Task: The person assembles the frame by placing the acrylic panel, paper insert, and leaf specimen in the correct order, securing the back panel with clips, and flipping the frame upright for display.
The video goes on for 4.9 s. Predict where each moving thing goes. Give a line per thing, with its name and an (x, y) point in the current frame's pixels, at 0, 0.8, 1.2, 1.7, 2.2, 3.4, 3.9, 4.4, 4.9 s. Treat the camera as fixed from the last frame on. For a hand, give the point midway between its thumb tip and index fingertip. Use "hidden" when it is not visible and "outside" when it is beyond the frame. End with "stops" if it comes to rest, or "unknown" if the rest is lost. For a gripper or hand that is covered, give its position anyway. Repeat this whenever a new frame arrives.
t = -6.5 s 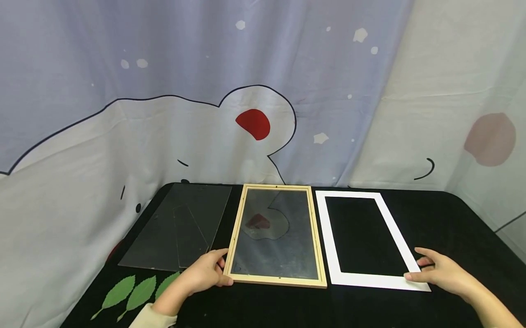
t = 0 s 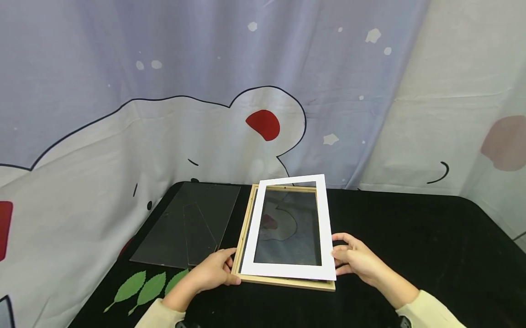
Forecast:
left hand: (238, 265) (238, 264) (238, 264) (239, 264) (238, 264) (237, 264) (234, 263) (205, 255) (176, 270)

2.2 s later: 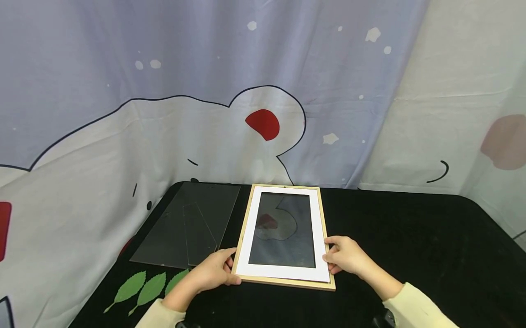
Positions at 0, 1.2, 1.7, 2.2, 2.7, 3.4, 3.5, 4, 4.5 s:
left hand: (238, 264) (238, 264) (234, 263) (206, 255) (176, 270) (169, 297) (169, 300) (169, 302) (164, 302)

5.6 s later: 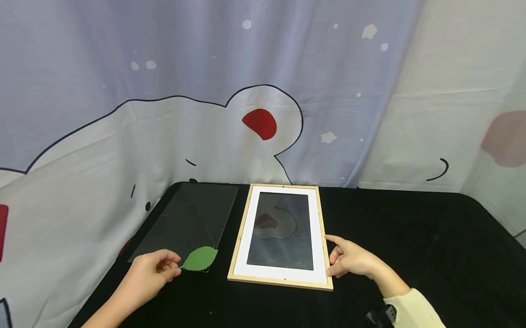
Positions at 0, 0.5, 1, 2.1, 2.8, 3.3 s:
green leaf: (200, 259) (234, 234) (256, 213) (278, 198) (285, 200) hidden
left hand: (180, 267) (214, 240) (235, 218) (260, 200) (267, 201) unknown

